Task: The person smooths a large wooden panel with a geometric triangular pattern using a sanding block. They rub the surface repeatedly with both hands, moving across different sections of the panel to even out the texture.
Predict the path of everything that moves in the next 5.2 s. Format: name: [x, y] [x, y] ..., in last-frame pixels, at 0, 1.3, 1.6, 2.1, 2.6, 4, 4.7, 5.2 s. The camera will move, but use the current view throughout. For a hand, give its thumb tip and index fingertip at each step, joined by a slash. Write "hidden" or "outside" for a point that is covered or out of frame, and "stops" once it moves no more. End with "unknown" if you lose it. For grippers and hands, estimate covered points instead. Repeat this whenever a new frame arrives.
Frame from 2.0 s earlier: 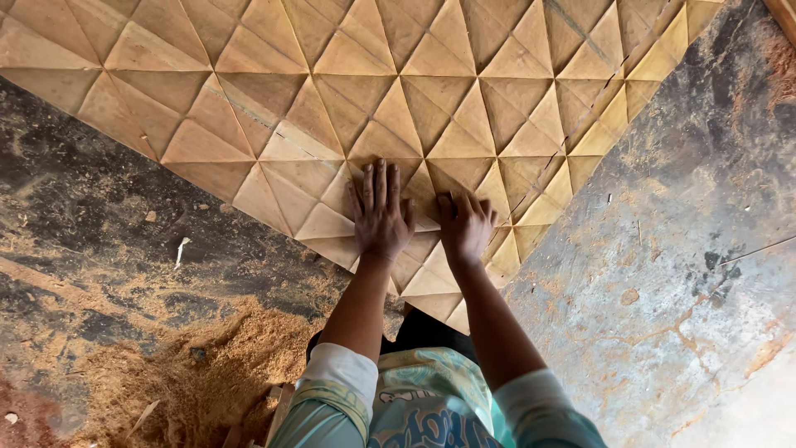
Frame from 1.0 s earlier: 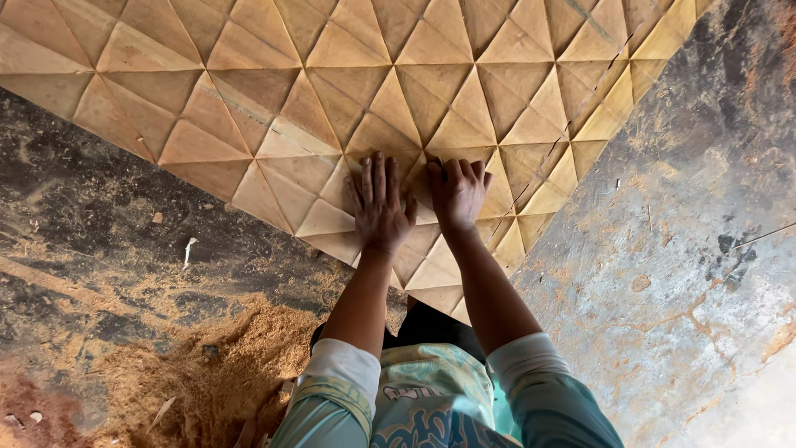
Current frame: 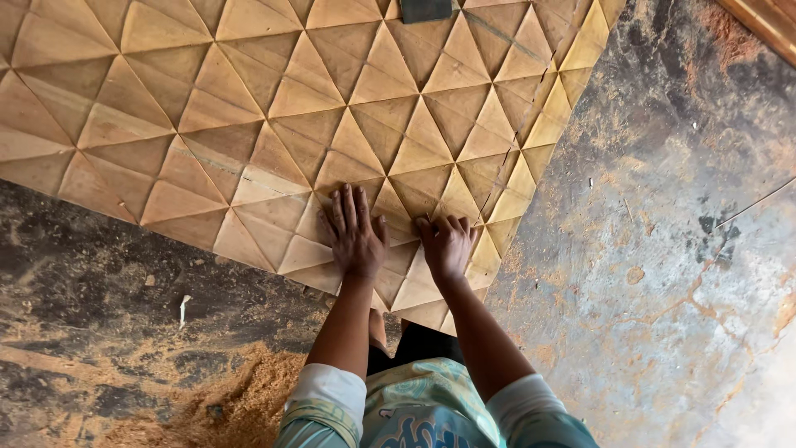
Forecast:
small dark brown sanding block: [423, 225] [407, 183] [402, 184] [408, 200] [414, 215] hidden [410, 183] hidden
right hand: [415, 207]/[426, 215] [407, 195]/[416, 193] [406, 194]/[413, 191] [401, 199]/[408, 196] [401, 203]/[410, 202] [404, 193]/[413, 194] [408, 192]/[420, 189] [407, 196]/[419, 191]

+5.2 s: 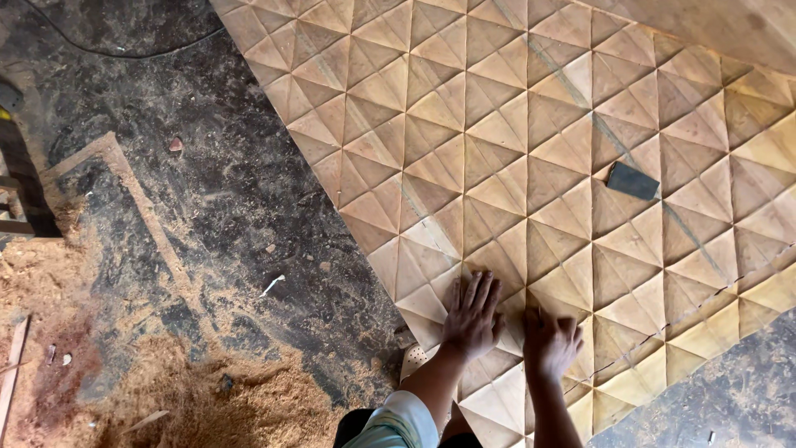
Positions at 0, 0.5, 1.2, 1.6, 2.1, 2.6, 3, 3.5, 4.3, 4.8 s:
left hand: [501, 317]/[496, 281] [499, 314]/[495, 278] [494, 315]/[492, 280] [492, 315]/[491, 278] [494, 314]/[492, 278] [495, 318]/[494, 283] [493, 325]/[490, 290] [506, 329]/[503, 296] unknown
right hand: [527, 316]/[538, 320] [525, 325]/[535, 329] [520, 308]/[528, 315] [519, 312]/[527, 316] [531, 319]/[541, 326] [536, 321]/[545, 321] [532, 323]/[541, 320] [514, 318]/[519, 315] [545, 350]/[547, 351] [523, 350]/[530, 342]

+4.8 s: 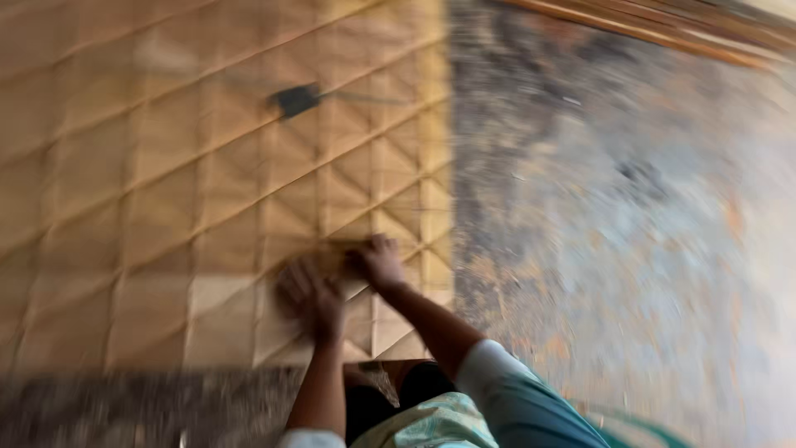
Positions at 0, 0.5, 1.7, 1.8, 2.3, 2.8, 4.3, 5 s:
small dark brown sanding block: hidden hidden hidden hidden hidden hidden [334, 235] [350, 250]
left hand: [332, 273]/[302, 257] [318, 276]/[284, 258] [314, 276]/[280, 257] [312, 274]/[279, 256] [312, 273]/[278, 255] [310, 274]/[276, 256] [307, 279]/[275, 262] [306, 280]/[275, 262]
right hand: [349, 264]/[349, 253] [341, 261]/[345, 256] [318, 244]/[327, 244] [329, 253]/[335, 252] [337, 258]/[347, 257] [341, 251]/[354, 252] [323, 246]/[326, 236] [331, 253]/[338, 246]

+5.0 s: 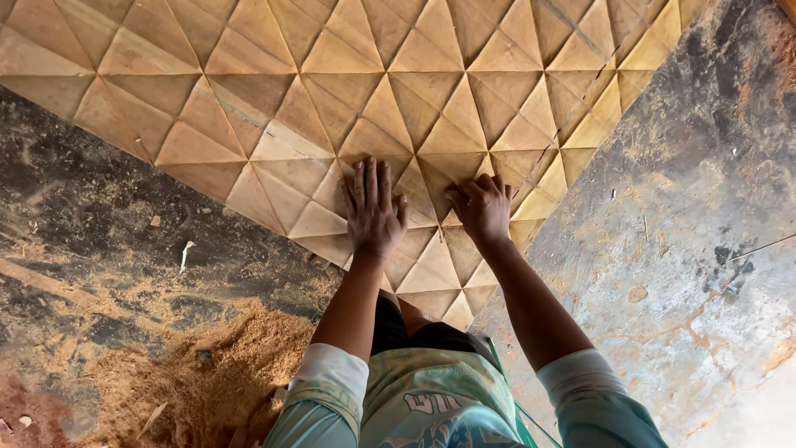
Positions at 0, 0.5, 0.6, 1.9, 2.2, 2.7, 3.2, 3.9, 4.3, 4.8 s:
small dark brown sanding block: [458, 190] [443, 173] [440, 170] hidden [517, 306] [527, 327] [547, 312] [552, 282] [525, 245] [514, 231]
left hand: [401, 196]/[381, 162] [400, 197]/[382, 163] [401, 197]/[382, 163] [402, 199]/[381, 163] [401, 191]/[381, 158] [442, 193]/[428, 149] [458, 263]/[459, 220] [458, 273]/[458, 234] [472, 232]/[458, 194] [493, 224]/[493, 187]
right hand: [438, 183]/[448, 180] [435, 185]/[446, 185] [431, 187]/[440, 185] [431, 188]/[437, 188] [516, 295]/[521, 310] [537, 313]/[532, 330] [558, 303]/[549, 320] [564, 265]/[555, 283] [528, 224]/[529, 244] [519, 219]/[520, 235]

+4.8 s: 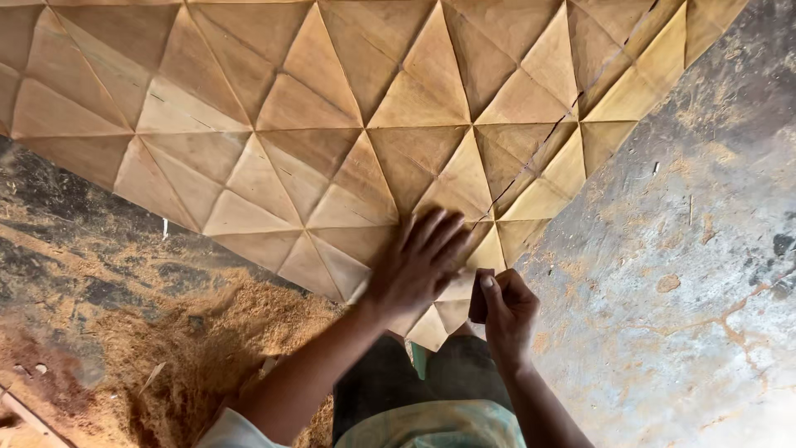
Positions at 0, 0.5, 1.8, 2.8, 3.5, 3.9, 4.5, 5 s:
small dark brown sanding block: [480, 295] [493, 296] [514, 279] [419, 212] [405, 211] [390, 201] [360, 252] [376, 279]
left hand: [458, 274]/[462, 225] [459, 321]/[455, 262] [385, 233]/[362, 194] [329, 214]/[285, 194] [335, 212]/[290, 191] [332, 214]/[289, 189] [373, 276]/[331, 256] [387, 274]/[360, 247]
right hand: [489, 280]/[488, 300] [507, 279]/[498, 296] [522, 279]/[513, 276] [414, 224]/[392, 204] [395, 219]/[374, 194] [386, 215]/[362, 191] [395, 257]/[383, 236] [439, 188]/[477, 143]

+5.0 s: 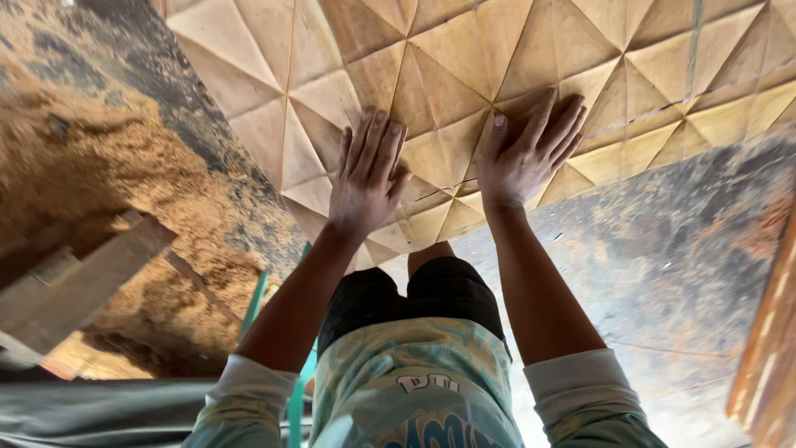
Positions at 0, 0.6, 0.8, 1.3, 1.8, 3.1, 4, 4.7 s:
small dark brown sanding block: [397, 168] [405, 140] [401, 116] [421, 91] [426, 110] [424, 98] [428, 72] [430, 89]
left hand: [405, 169]/[396, 128] [401, 162]/[405, 131] [409, 141]/[407, 103] [457, 137]/[413, 75] [474, 122]/[417, 65] [471, 126]/[417, 68] [468, 122]/[419, 60] [478, 134]/[428, 79]
right hand: [500, 112]/[555, 89] [506, 88]/[561, 61] [507, 89]/[562, 62] [508, 88]/[563, 58] [507, 87]/[562, 57] [511, 82]/[567, 53] stops

